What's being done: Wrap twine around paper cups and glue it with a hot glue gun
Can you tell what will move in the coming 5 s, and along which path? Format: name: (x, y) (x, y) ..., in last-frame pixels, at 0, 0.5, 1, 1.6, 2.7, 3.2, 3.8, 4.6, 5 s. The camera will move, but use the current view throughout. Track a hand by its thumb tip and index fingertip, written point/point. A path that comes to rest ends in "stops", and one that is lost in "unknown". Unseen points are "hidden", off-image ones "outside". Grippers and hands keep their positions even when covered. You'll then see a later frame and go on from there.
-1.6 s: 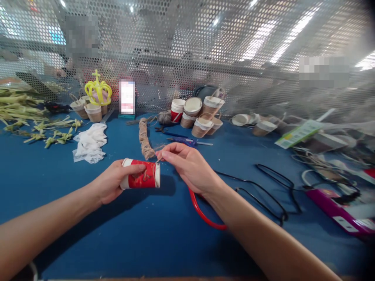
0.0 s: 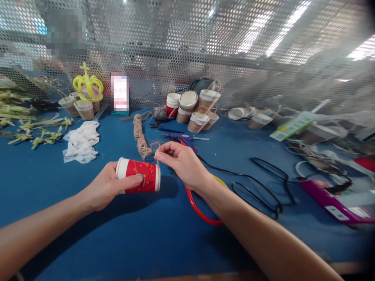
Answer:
red paper cup: (139, 176) (138, 176) (136, 172) (131, 168) (133, 168) (133, 168) (135, 169) (135, 170) (129, 166)
jute twine strand: (158, 160) (156, 160) (155, 155) (150, 155) (152, 156) (153, 157) (155, 157) (157, 158) (149, 157)
left hand: (146, 178)/(144, 174) (144, 173)/(142, 171) (138, 164)/(143, 162) (133, 159)/(139, 158) (140, 164)/(143, 161) (141, 167)/(143, 162) (143, 169)/(143, 166) (143, 172)/(143, 168) (132, 157)/(136, 157)
right hand: (155, 154)/(158, 155) (153, 157)/(156, 158) (152, 155)/(153, 160) (153, 163)/(151, 168) (155, 166)/(152, 171) (155, 165)/(153, 171) (155, 164)/(156, 172) (155, 166)/(155, 173) (153, 165)/(149, 168)

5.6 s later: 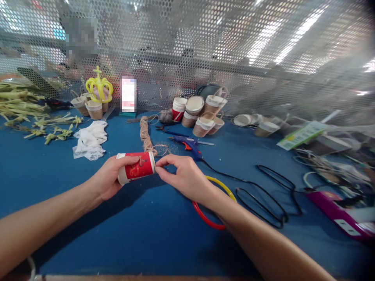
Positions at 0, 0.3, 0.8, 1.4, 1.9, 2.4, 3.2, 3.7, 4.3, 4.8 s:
red paper cup: (137, 166) (136, 166) (138, 167) (142, 168) (142, 166) (146, 170) (150, 185) (150, 185) (150, 182) (152, 179)
jute twine strand: (155, 158) (155, 158) (157, 157) (160, 157) (166, 153) (163, 157) (166, 163) (166, 163) (160, 167) (155, 163)
left hand: (141, 158)/(143, 159) (140, 158)/(144, 158) (144, 161)/(146, 159) (149, 167)/(149, 163) (150, 168)/(150, 164) (153, 177)/(154, 172) (154, 201)/(155, 199) (152, 202)/(154, 202) (156, 186)/(158, 180) (160, 169)/(157, 174)
right hand: (158, 168)/(155, 171) (159, 168)/(155, 170) (160, 167)/(157, 172) (169, 157)/(164, 156) (177, 144)/(182, 152) (174, 154)/(162, 162) (167, 170)/(165, 170) (166, 172)/(166, 174) (164, 174)/(160, 174) (165, 177)/(157, 167)

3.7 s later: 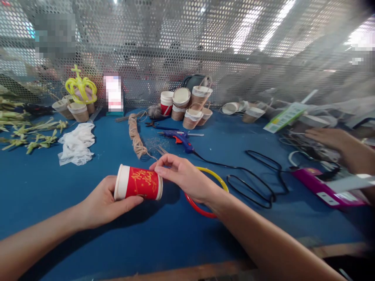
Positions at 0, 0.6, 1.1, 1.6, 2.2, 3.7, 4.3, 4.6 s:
red paper cup: (139, 183) (138, 181) (140, 176) (137, 175) (130, 169) (125, 161) stops
blue hot glue gun: (180, 138) (180, 138) (180, 138) (180, 138) (179, 134) (177, 171) (177, 172) (177, 174)
jute twine strand: (154, 159) (149, 163) (142, 160) (136, 161) (132, 156) (130, 151) stops
left hand: (142, 201)/(144, 200) (143, 184)/(147, 177) (147, 166)/(146, 171) (144, 165)/(141, 169) (137, 157)/(135, 162) (130, 148)/(134, 153) (131, 150)/(135, 154) (131, 150)/(134, 156)
right hand: (154, 169)/(155, 170) (153, 170)/(150, 171) (153, 173)/(145, 164) (163, 155)/(150, 153) (180, 140)/(181, 138) (171, 176)/(176, 180) (174, 178)/(178, 182) (176, 179)/(175, 182)

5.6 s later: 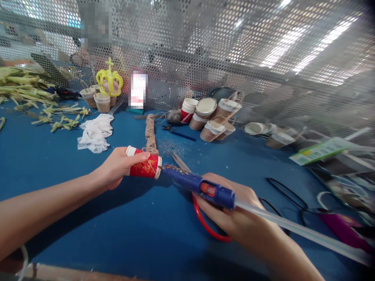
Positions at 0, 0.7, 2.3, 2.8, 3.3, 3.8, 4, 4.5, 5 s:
blue hot glue gun: (200, 187) (205, 185) hidden hidden hidden (205, 191) (202, 192) (207, 183) (212, 175)
left hand: (152, 153)/(153, 158) (152, 155)/(150, 159) (154, 160)/(152, 163) (153, 162)/(152, 165) (153, 160)/(150, 164) (153, 156)/(151, 159) (153, 155)/(151, 158) (153, 159)/(151, 162) (154, 161)/(152, 165)

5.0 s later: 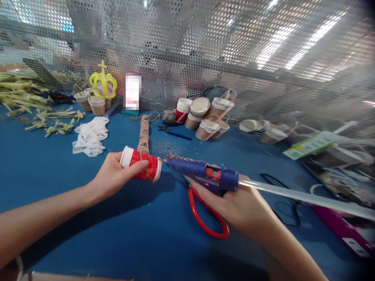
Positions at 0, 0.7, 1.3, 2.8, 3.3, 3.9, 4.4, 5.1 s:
red paper cup: (142, 165) (140, 165) (138, 167) (141, 173) (140, 168) stops
blue hot glue gun: (204, 173) (196, 149) (198, 152) stops
jute twine strand: (141, 156) (140, 155) (143, 159) (153, 158) (147, 153) (147, 150) stops
left hand: (148, 163)/(146, 166) (147, 160)/(144, 163) (147, 158)/(144, 169) (148, 158)/(145, 166) (139, 151)/(146, 156) (138, 153)/(146, 154) stops
right hand: (195, 179)/(195, 187) (196, 148)/(202, 157) (147, 172)/(147, 176) (167, 163)/(156, 162) (169, 157)/(162, 150) (161, 167)/(161, 168) (162, 168)/(160, 171) (160, 165)/(159, 167)

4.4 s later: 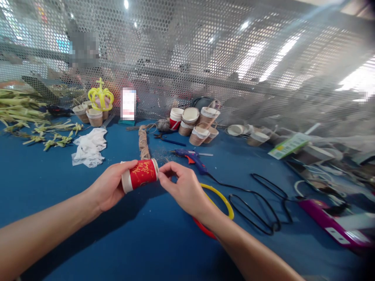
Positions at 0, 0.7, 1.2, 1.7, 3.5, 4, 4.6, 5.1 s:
red paper cup: (141, 174) (140, 173) (143, 167) (141, 165) (147, 174) (148, 173) (148, 168) (143, 166)
jute twine strand: (146, 158) (146, 157) (147, 153) (148, 150) (159, 161) (159, 161) (152, 155) (155, 154)
left hand: (139, 163)/(145, 163) (137, 163)/(144, 162) (152, 176)/(155, 166) (142, 154)/(147, 161) unknown
right hand: (160, 174)/(158, 177) (158, 171)/(157, 174) (163, 167)/(161, 170) (164, 172)/(162, 175) (162, 188)/(165, 188) (164, 188)/(167, 187) (165, 181)/(166, 181) (163, 172)/(164, 174)

